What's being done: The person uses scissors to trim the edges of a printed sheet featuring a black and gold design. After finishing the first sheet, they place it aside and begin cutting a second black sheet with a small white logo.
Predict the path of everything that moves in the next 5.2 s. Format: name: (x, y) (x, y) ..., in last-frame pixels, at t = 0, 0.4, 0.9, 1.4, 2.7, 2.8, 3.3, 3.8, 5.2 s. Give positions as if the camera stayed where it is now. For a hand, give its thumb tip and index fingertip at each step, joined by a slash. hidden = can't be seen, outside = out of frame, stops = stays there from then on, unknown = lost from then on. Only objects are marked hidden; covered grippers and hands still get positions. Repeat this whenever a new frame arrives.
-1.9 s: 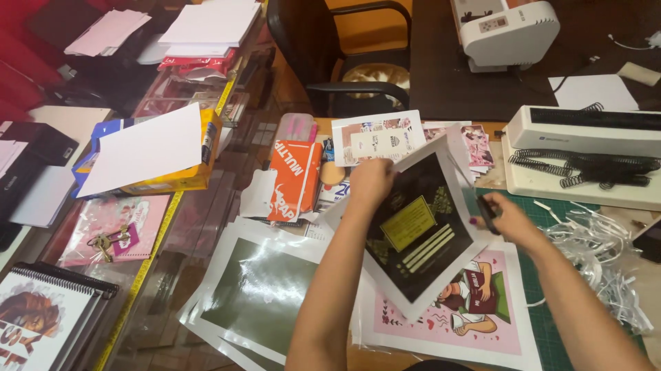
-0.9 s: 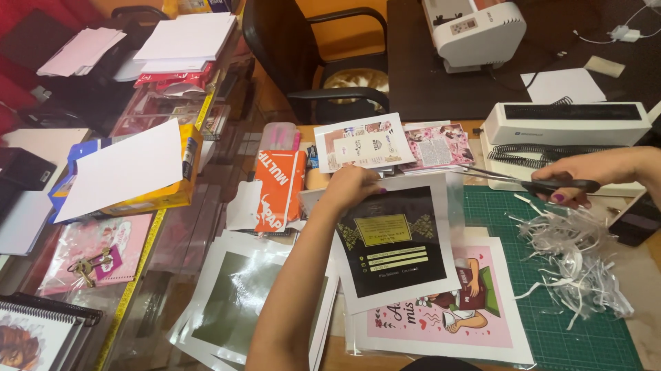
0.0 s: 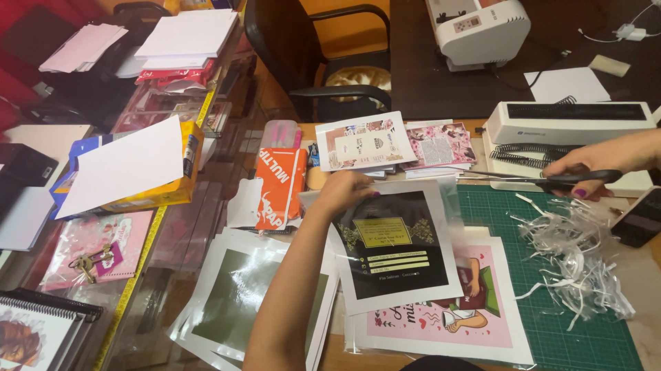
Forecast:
black and gold laminated printed sheet: (393, 243) (395, 245) (399, 248) (402, 254) (407, 260) (407, 260) (411, 262) (421, 264) (402, 240)
black-handled scissors: (539, 180) (519, 181) (515, 180) (516, 182) (494, 195) (491, 195) (481, 197) (480, 196) (517, 211)
left hand: (374, 192)/(361, 195) (383, 195)/(375, 194) (388, 197)/(385, 187) (392, 201)/(389, 194) (405, 207)/(402, 202) (407, 208)/(403, 200) (413, 210)/(405, 203) (421, 213)/(403, 209) (365, 187)/(359, 191)
right hand: (566, 201)/(565, 198) (543, 201)/(544, 194) (539, 200)/(554, 188) (540, 202)/(553, 194) (514, 216)/(527, 207) (514, 218)/(524, 209) (500, 217)/(515, 204) (499, 219)/(513, 203) (546, 232)/(531, 238)

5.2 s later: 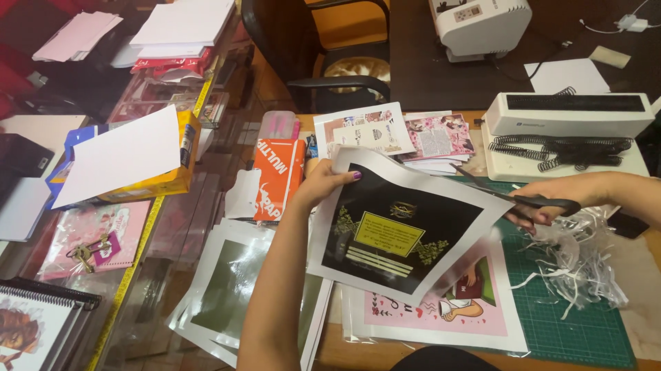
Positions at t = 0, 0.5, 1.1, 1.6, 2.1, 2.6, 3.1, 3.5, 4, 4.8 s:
black and gold laminated printed sheet: (398, 229) (399, 226) (432, 242) (452, 251) (456, 265) (445, 262) (438, 234) (415, 215) (389, 208) (393, 208)
black-handled scissors: (511, 199) (500, 197) (490, 195) (479, 194) (469, 199) (449, 177) (457, 178) (469, 157) (529, 172) (515, 170)
left hand: (361, 176)/(355, 181) (367, 174)/(350, 180) (402, 191)/(403, 192) (416, 202)/(413, 204) (432, 215)/(408, 216) (425, 219)/(420, 211) (404, 206)/(386, 156) (381, 183)/(379, 177) (343, 179)/(342, 168) (347, 181)/(346, 173)
right hand: (538, 219)/(524, 226) (520, 219)/(520, 221) (503, 216)/(496, 218) (497, 211)/(469, 200) (486, 218)/(495, 212) (455, 206)/(454, 192) (461, 199)/(453, 185) (479, 181)/(478, 176) (545, 197)/(529, 180) (525, 197)/(540, 189)

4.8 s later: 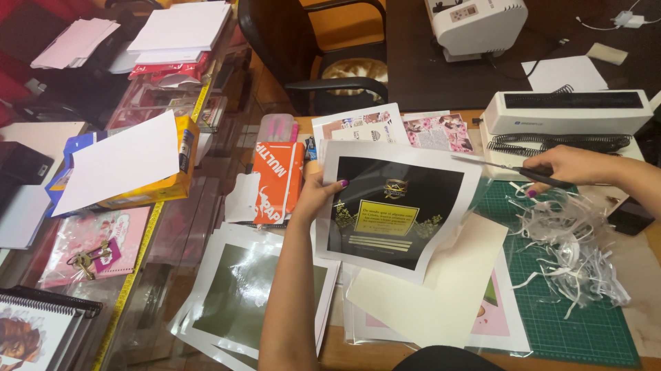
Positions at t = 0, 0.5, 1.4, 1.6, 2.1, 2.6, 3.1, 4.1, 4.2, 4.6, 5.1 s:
black and gold laminated printed sheet: (393, 210) (401, 214) (412, 225) (416, 226) (429, 234) (440, 243) (449, 253) (425, 235) (421, 225) (422, 212) (457, 229)
black-handled scissors: (514, 170) (508, 169) (492, 170) (488, 166) (488, 172) (487, 177) (476, 178) (528, 187) (514, 186) (490, 172) (475, 167)
left hand: (346, 183)/(345, 175) (355, 183)/(356, 178) (369, 188)/(369, 184) (370, 189)/(370, 183) (387, 196)/(387, 190) (400, 203)/(399, 197) (410, 211)/(408, 207) (375, 205)/(375, 196) (366, 202)/(365, 191) (358, 201)/(342, 186) (325, 190)/(297, 186)
right hand: (525, 197)/(539, 189) (517, 197)/(537, 183) (501, 184)/(510, 189) (501, 192)/(490, 182) (506, 192)/(503, 194) (497, 195)/(506, 196) (490, 195)/(479, 193) (502, 185)/(469, 185) (513, 185)/(477, 196) (477, 202)/(482, 197) (485, 189)/(494, 184)

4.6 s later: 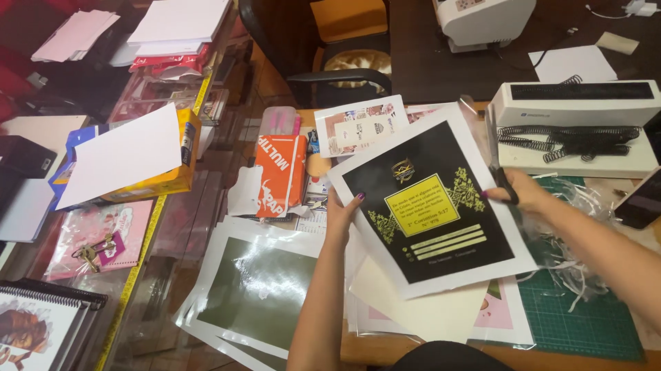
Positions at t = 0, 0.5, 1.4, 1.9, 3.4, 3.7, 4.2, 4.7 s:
black and gold laminated printed sheet: (426, 206) (461, 223) (410, 222) (457, 213) (400, 218) (402, 226) (387, 211) (395, 214)
black-handled scissors: (496, 165) (481, 160) (494, 146) (520, 125) (545, 172) (530, 167) (560, 188) (531, 178)
left hand: (361, 195)/(344, 179) (327, 183)/(299, 179) (374, 193)/(370, 192) (355, 219)/(357, 210) (322, 191)/(321, 195) (325, 192)/(315, 202) (311, 193)/(313, 191) (318, 191)/(321, 190)
right hand: (481, 196)/(486, 190) (490, 183)/(499, 177) (490, 171)/(504, 137) (504, 160)/(506, 151) (552, 197)/(556, 184) (544, 189)/(553, 181) (550, 202)/(558, 200) (525, 196)/(533, 194)

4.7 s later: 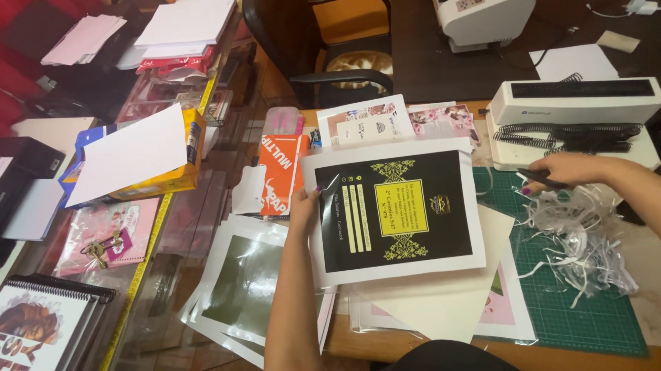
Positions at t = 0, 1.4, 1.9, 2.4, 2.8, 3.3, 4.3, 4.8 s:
black and gold laminated printed sheet: (396, 210) (399, 224) (401, 229) (402, 233) (403, 235) (412, 240) (435, 249) (439, 230)
black-handled scissors: (529, 173) (530, 171) (532, 172) (521, 174) (518, 172) (508, 175) (492, 179) (480, 184)
left hand: (319, 188)/(322, 187) (323, 190)/(325, 184) (325, 191)/(321, 195) (326, 194)/(328, 191) (326, 195)/(327, 193) (336, 198)/(340, 197) (353, 200)/(357, 196) (371, 209)/(373, 199)
right hand: (522, 191)/(531, 189) (539, 192)/(540, 188) (544, 197)/(556, 189) (536, 201)/(551, 186) (531, 199)/(553, 186) (518, 198)/(527, 194) (502, 194)/(502, 194) (493, 200)/(502, 196)

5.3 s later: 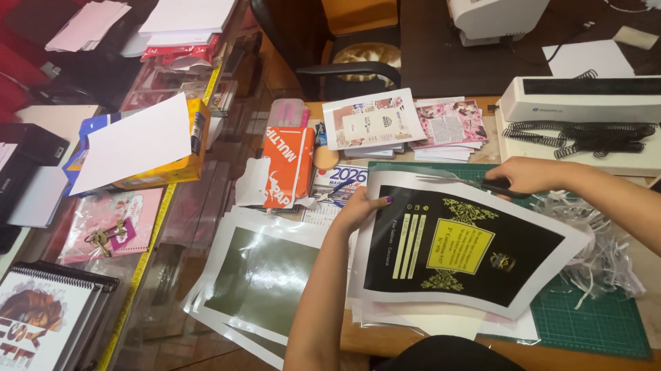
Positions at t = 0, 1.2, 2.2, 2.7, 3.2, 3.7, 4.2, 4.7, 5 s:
black and gold laminated printed sheet: (456, 245) (461, 246) (457, 246) (450, 240) (461, 197) (411, 193) (409, 206) (397, 224) (399, 223)
black-handled scissors: (485, 185) (468, 184) (446, 185) (440, 169) (477, 114) (491, 140) (501, 130) (530, 160) (521, 174)
left hand: (391, 200)/(386, 199) (398, 205)/(384, 202) (403, 194)/(401, 202) (409, 183)/(409, 193) (379, 213)/(377, 211) (363, 175)/(359, 163) (363, 169)/(350, 143) (363, 174)/(366, 169) (358, 175)/(359, 167)
right hand: (497, 194)/(499, 199) (475, 193)/(481, 197) (458, 199)/(462, 194) (439, 192)/(437, 182) (465, 149)/(476, 141) (475, 168)/(491, 164) (487, 165)/(493, 158) (539, 189)/(528, 169) (528, 203)/(526, 185)

